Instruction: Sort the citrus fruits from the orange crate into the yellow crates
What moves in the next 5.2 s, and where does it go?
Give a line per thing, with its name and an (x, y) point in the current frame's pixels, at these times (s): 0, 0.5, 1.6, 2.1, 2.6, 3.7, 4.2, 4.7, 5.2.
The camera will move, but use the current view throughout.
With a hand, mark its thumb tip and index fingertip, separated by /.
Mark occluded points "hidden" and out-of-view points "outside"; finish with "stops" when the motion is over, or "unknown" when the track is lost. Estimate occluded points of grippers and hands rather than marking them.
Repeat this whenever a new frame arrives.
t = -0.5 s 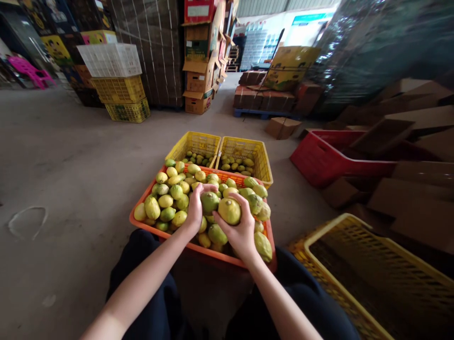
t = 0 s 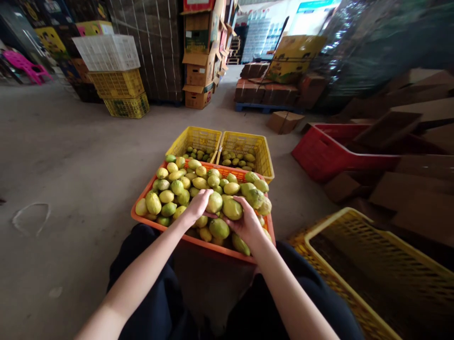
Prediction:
round green citrus: (214, 202) (211, 195) (200, 193) (199, 194) (199, 194) (204, 199) (199, 197) (203, 197) (210, 206)
left hand: (214, 191)/(211, 188) (215, 184)/(212, 184) (193, 178)/(197, 181) (190, 182)/(196, 182) (192, 181)/(197, 182) (198, 191)/(207, 188) (192, 188)/(199, 186) (199, 181)/(205, 181) (205, 194)/(210, 197)

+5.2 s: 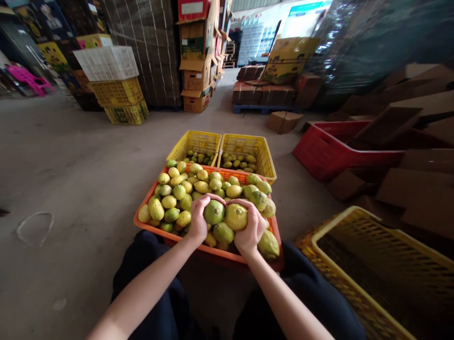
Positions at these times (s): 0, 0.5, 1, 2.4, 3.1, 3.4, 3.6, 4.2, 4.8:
large yellow citrus: (236, 216) (234, 215) hidden hidden (231, 207) (230, 207) (233, 204) (236, 196) (234, 195)
round green citrus: (214, 212) (212, 209) (207, 204) (201, 196) (203, 193) (204, 194) (199, 192) (205, 190) (204, 189)
left hand: (208, 199)/(213, 202) (204, 195)/(213, 197) (202, 195)/(205, 192) (196, 190)/(203, 182) (196, 187)/(206, 183) (198, 185)/(210, 185) (195, 182)/(206, 176) (196, 180)/(202, 169) (195, 179)/(203, 168)

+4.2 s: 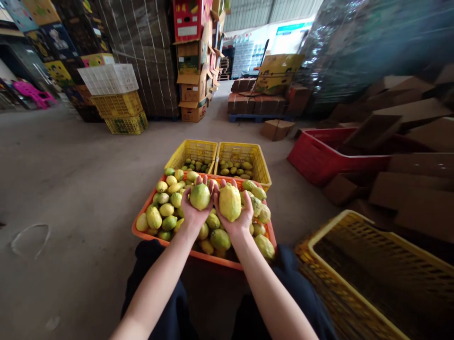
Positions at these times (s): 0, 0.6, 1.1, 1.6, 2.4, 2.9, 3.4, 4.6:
large yellow citrus: (230, 202) (228, 201) (227, 202) (269, 206) (217, 250) (235, 161) hidden hidden
round green citrus: (200, 196) (199, 196) (199, 197) (213, 251) (185, 234) (181, 228) (171, 222) (180, 226)
left hand: (192, 187)/(197, 177) (190, 186)/(198, 176) (191, 188)/(199, 176) (223, 242)/(222, 248) (188, 232)/(193, 231) (184, 228)/(191, 228) (176, 225)/(178, 225) (184, 227)/(183, 228)
right hand: (241, 190)/(235, 181) (237, 189)/(232, 179) (236, 189)/(231, 179) (278, 193)/(274, 182) (211, 235)/(214, 240) (229, 179)/(231, 180) (192, 181)/(191, 175) (304, 161)/(276, 162)

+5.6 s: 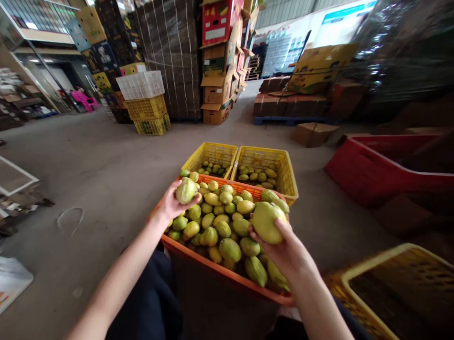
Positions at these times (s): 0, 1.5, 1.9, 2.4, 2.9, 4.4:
large yellow-green citrus: hidden hidden (236, 236) (235, 236) (236, 236) (232, 223)
bumpy pale green citrus: (187, 192) (212, 219) (210, 226) (210, 227) (210, 226) (212, 217)
left hand: (182, 183)/(190, 182) (208, 201)/(217, 208) (208, 208)/(218, 217) (209, 210)/(217, 219) (211, 210)/(217, 218) (206, 206)/(211, 203)

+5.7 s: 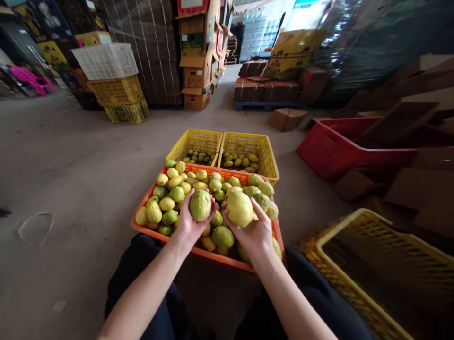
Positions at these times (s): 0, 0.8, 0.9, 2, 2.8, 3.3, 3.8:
large yellow-green citrus: (240, 209) (241, 215) (245, 213) hidden (204, 205) (209, 216) (209, 218)
bumpy pale green citrus: (201, 205) (201, 207) (201, 203) (211, 219) (248, 208) (235, 220) (237, 224)
left hand: (195, 189)/(201, 188) (193, 194)/(200, 184) (191, 192)/(198, 180) (205, 202)/(217, 191) (197, 188)/(203, 186) (199, 197)/(208, 199) (201, 199)/(206, 196)
right hand: (248, 196)/(238, 194) (252, 197)/(240, 197) (258, 196)/(241, 195) (220, 208)/(215, 198) (239, 205)/(232, 192) (241, 208)/(226, 209) (246, 210)/(227, 212)

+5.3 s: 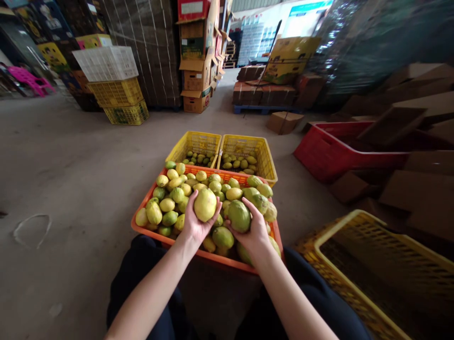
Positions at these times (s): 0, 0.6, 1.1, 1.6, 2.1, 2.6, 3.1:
large yellow-green citrus: (205, 205) (208, 206) (212, 215) (211, 220) (242, 207) (236, 225) (237, 223)
bumpy pale green citrus: (239, 215) (241, 217) (227, 214) (215, 210) (203, 207) (203, 218) (203, 213)
left hand: (198, 191)/(204, 190) (201, 194)/(212, 191) (204, 202)/(216, 195) (209, 201)/(217, 204) (198, 195)/(205, 190) (201, 197)/(205, 204) (198, 193)/(208, 194)

